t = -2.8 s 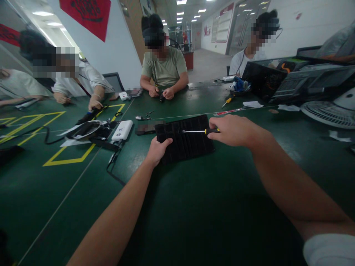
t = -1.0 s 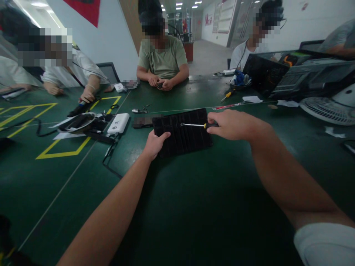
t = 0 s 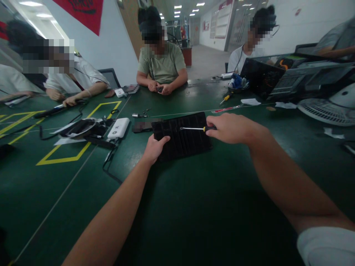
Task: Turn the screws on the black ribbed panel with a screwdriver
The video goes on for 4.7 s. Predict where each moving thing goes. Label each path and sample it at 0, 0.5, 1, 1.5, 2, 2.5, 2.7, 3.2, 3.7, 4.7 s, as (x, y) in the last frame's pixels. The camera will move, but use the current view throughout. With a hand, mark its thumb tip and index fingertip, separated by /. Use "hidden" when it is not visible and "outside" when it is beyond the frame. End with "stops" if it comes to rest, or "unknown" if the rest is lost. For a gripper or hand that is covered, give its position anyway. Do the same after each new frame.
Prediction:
right hand: (208, 132)/(210, 130) (208, 131)/(210, 129) (206, 130)/(211, 132) (209, 136)/(211, 131) (211, 126)/(213, 124) (210, 127)/(211, 124) (210, 128)/(209, 123) (209, 127)/(208, 121) (212, 126)/(208, 122) (212, 122)/(206, 119)

